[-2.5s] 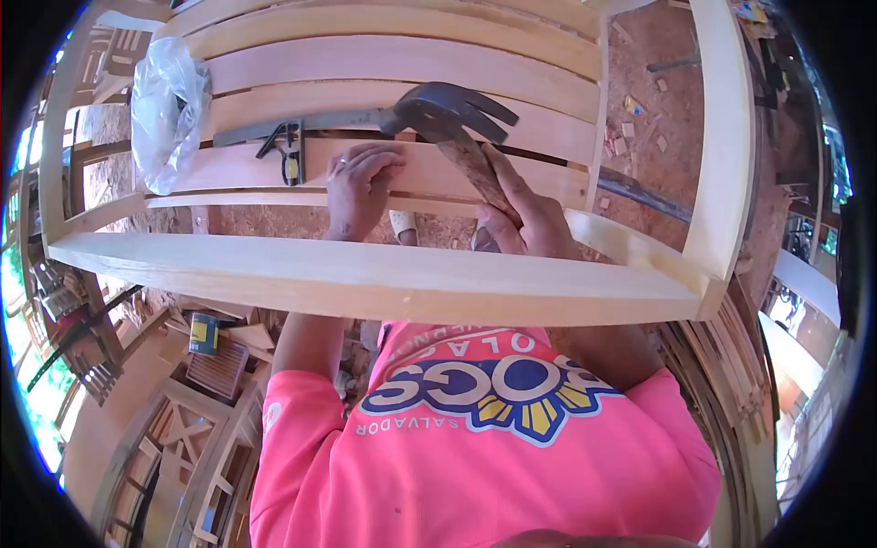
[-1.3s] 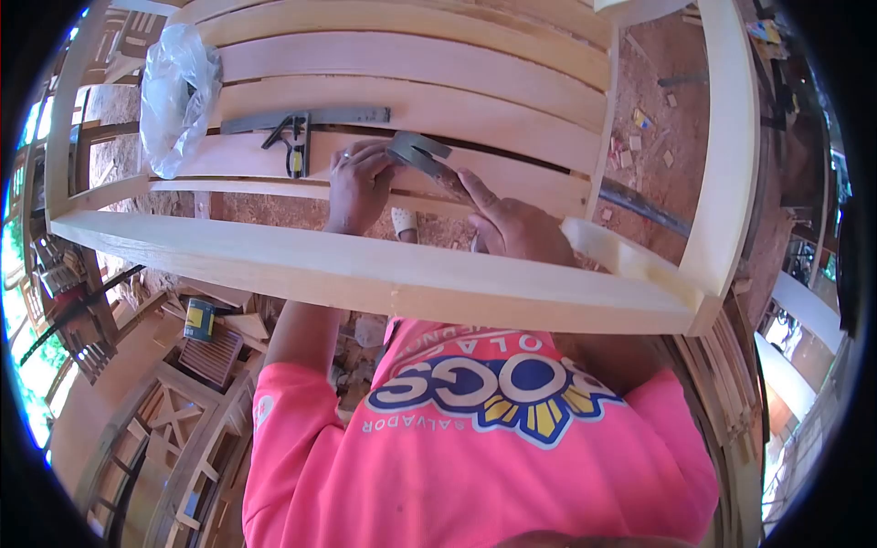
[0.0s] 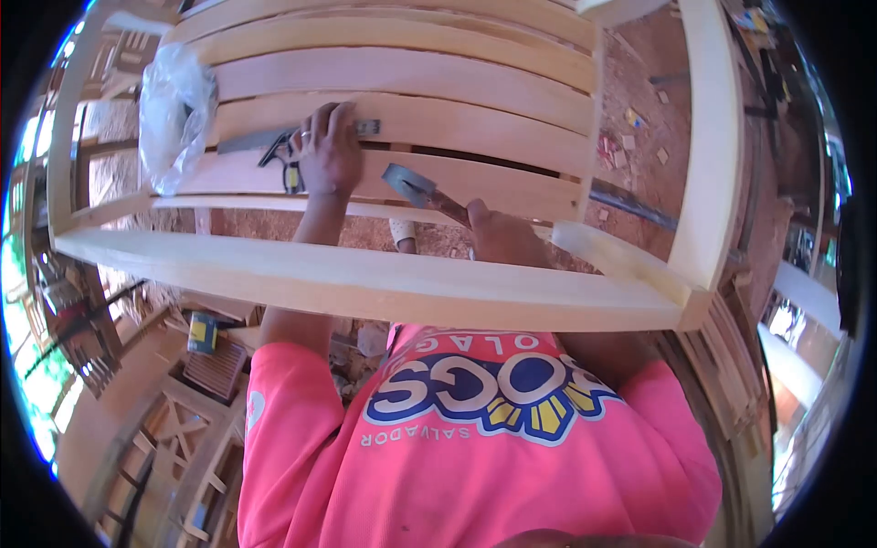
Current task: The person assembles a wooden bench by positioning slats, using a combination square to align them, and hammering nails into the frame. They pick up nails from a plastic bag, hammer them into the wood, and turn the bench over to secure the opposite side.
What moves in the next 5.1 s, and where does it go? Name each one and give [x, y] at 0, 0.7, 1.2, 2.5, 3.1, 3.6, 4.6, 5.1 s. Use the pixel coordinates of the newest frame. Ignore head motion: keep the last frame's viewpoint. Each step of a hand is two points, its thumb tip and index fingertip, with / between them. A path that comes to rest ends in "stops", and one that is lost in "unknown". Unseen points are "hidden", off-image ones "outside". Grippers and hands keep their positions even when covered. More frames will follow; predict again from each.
claw hammer with wooden handle: [447, 207] [442, 198] [445, 200] [482, 177] [495, 171] [493, 170] [482, 172] [479, 180]
slatted wooden bench: [397, 121] [397, 121] [397, 121] [397, 121] [397, 121] [323, 81] [286, 97] [289, 99]
left hand: [350, 124]/[350, 106] [351, 124]/[348, 108] [358, 121]/[347, 105] [318, 133]/[305, 118] [110, 159]/[114, 162] [64, 125]/[71, 132] [56, 151]/[62, 151] [54, 158]/[61, 154]
right hand: [468, 241]/[482, 222] [457, 247]/[472, 235] [463, 221]/[481, 203] [495, 205]/[510, 203] [563, 277]/[573, 259] [738, 218]/[704, 207] [713, 232]/[676, 235] [707, 255]/[674, 245]

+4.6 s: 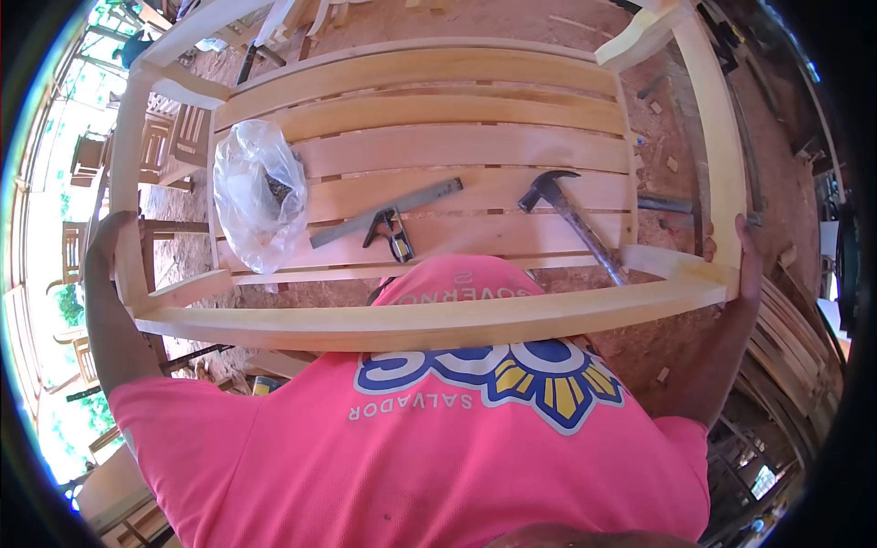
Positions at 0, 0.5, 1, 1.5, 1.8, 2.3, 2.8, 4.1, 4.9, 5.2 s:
claw hammer with wooden handle: [573, 219] [572, 229] [570, 220] [582, 218] [573, 226] [565, 260] [547, 206] [552, 216] stops
slatted wooden bench: [425, 171] [425, 175] [421, 166] [442, 173] [437, 187] [424, 203] [386, 183] [368, 177] stops
left hand: [130, 212]/[136, 215] [129, 218]/[134, 217] [130, 217]/[136, 216] [126, 211]/[133, 209] [125, 209]/[132, 209] [123, 193]/[130, 196] [128, 216]/[133, 225] [272, 175]/[272, 176] [304, 238]/[300, 236] [313, 239]/[307, 237]
right hand: [739, 213]/[715, 226] [740, 231]/[717, 235] [744, 222]/[722, 227] [741, 217]/[720, 218] [735, 233]/[717, 222] [735, 237]/[730, 213] [720, 208]/[720, 188] [729, 223]/[734, 202] [728, 233]/[737, 213] [731, 152]/[744, 141]

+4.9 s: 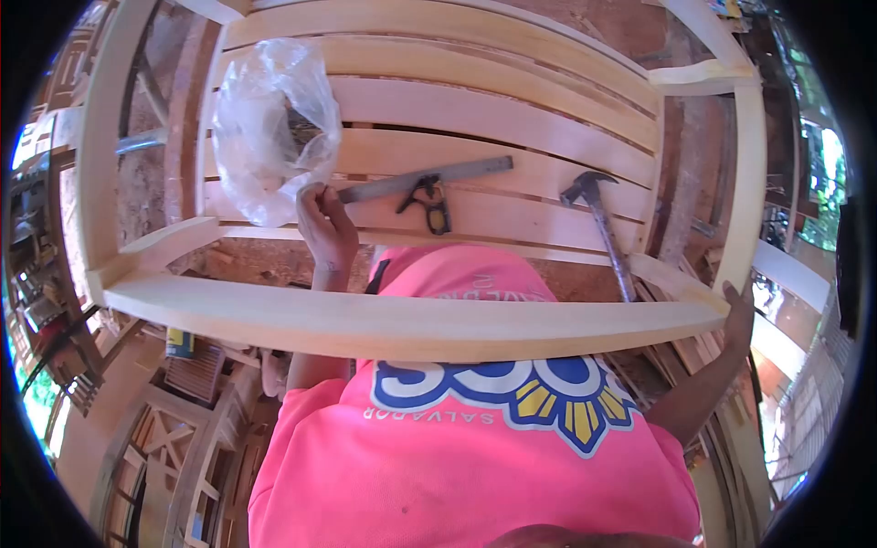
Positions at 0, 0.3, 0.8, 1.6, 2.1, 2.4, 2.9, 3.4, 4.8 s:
claw hammer with wooden handle: [604, 227] [604, 227] [602, 226] [460, 163] [432, 168] [423, 170] [390, 194] [398, 191] [388, 139]
metal combination square: [426, 185] [426, 185] [426, 185] [419, 195] [460, 156] stops
left hand: [330, 191]/[325, 188] [340, 192]/[332, 189] [340, 191]/[334, 189] [389, 175]/[383, 166] [347, 213]/[337, 206] [351, 198]/[348, 190] [354, 199]/[352, 195] [358, 198]/[354, 192] [305, 151]/[301, 148]
right hand: [728, 283]/[738, 267] [757, 231]/[769, 227] [593, 223]/[597, 207] [453, 180]/[466, 163] [454, 194]/[456, 179] [446, 199]/[451, 180] [423, 222]/[416, 190] [431, 208]/[416, 176] [420, 164]/[406, 125]

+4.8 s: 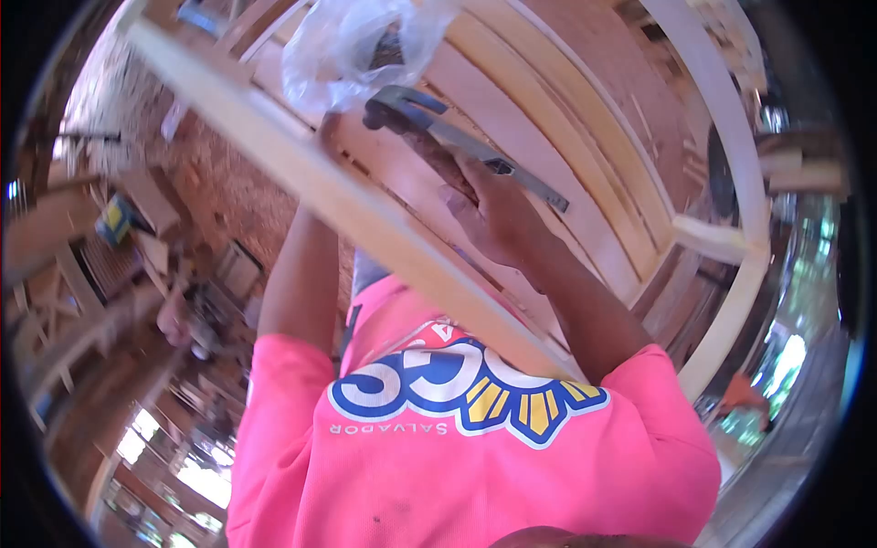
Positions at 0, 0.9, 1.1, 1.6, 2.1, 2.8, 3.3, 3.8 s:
claw hammer with wooden handle: [433, 151] [495, 100] [431, 157] [453, 76] [537, 108] [534, 95] [431, 159] [528, 82]
left hand: [330, 116]/[325, 112] [334, 113]/[322, 105] [341, 112]/[327, 107] stops
right hand: [448, 192]/[456, 149] [488, 157]/[512, 75] [444, 196]/[449, 151] [433, 188]/[435, 145] [427, 174]/[429, 128] [438, 176]/[439, 131] [437, 181]/[441, 142] [440, 175]/[442, 131]

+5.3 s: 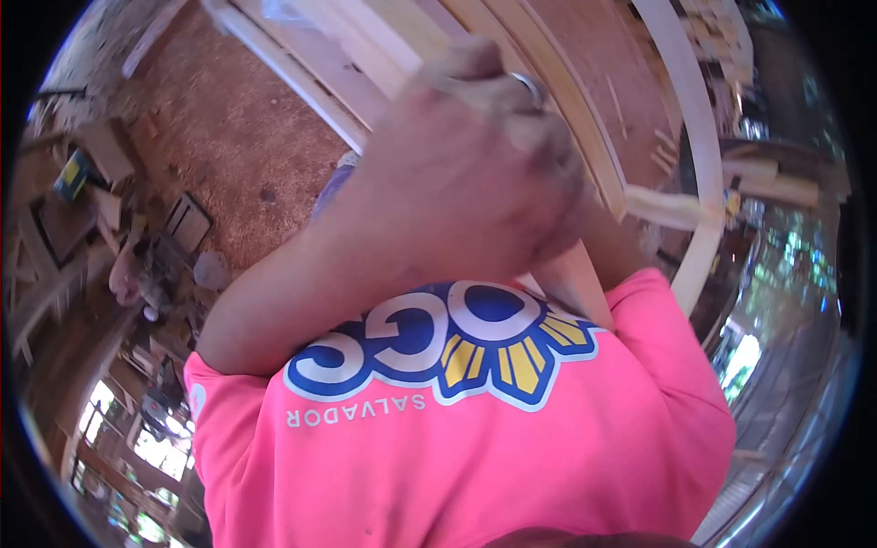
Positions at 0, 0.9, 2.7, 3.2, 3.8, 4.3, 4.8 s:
claw hammer with wooden handle: hidden [725, 335] hidden hidden hidden hidden [582, 354]
slatted wooden bench: [459, 89] [540, 187] hidden hidden [526, 199] [484, 160] [459, 144]
metal combination square: [437, 111] [437, 111] [437, 111] [437, 111] [437, 111] [437, 111] [463, 126]
clear plastic bag of nails: [282, 7] [282, 7] [282, 7] [282, 7] [282, 7] [282, 7] outside
left hand: [550, 187]/[525, 174] [614, 263]/[581, 255] unknown
right hand: [435, 108]/[436, 73] [708, 342]/[710, 337] unknown

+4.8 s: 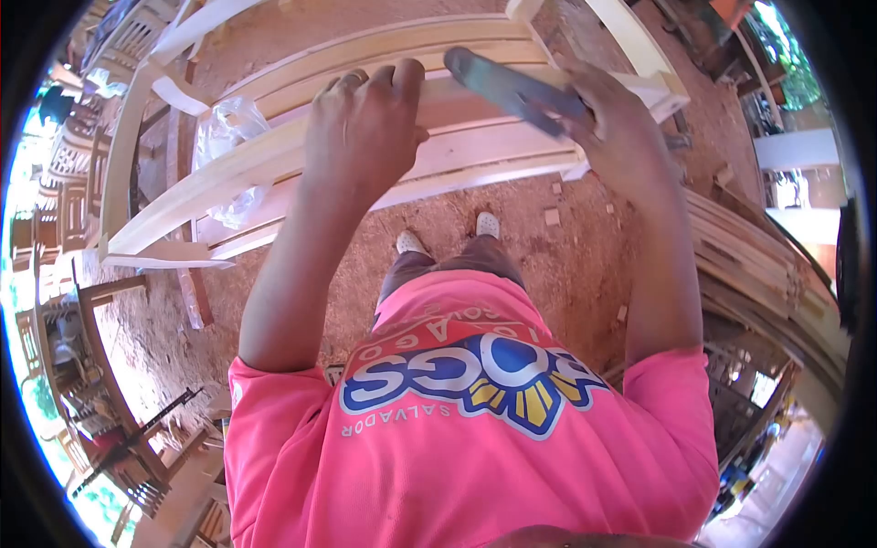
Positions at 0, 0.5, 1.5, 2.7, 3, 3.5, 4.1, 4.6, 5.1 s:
claw hammer with wooden handle: [541, 103] [550, 115] [621, 376] [723, 383] [640, 394] [593, 308] [528, 202] [523, 154] [509, 143]
slatted wooden bench: [384, 130] [386, 144] [453, 313] [422, 226] stops
metal combination square: [373, 123] [396, 106] [414, 264] stops
clear plastic bag of nails: [230, 153] [232, 142] [274, 311] [271, 284] [266, 290] [268, 290] [259, 265] stops
left hand: [415, 131]/[401, 92] [275, 204]/[261, 172] [356, 417]/[348, 427] [279, 274]/[281, 267] [286, 278]/[291, 268] [271, 271]/[273, 270] [449, 114]/[446, 111] [460, 117]/[458, 114] [461, 119]/[457, 113]
right hand: [569, 114]/[570, 78] [560, 137]/[570, 124] [624, 363]/[643, 359] [728, 375]/[725, 361] [655, 367]/[647, 371] [565, 330]/[570, 326] [511, 224]/[515, 233] [507, 183]/[519, 183] [497, 161]/[513, 165]

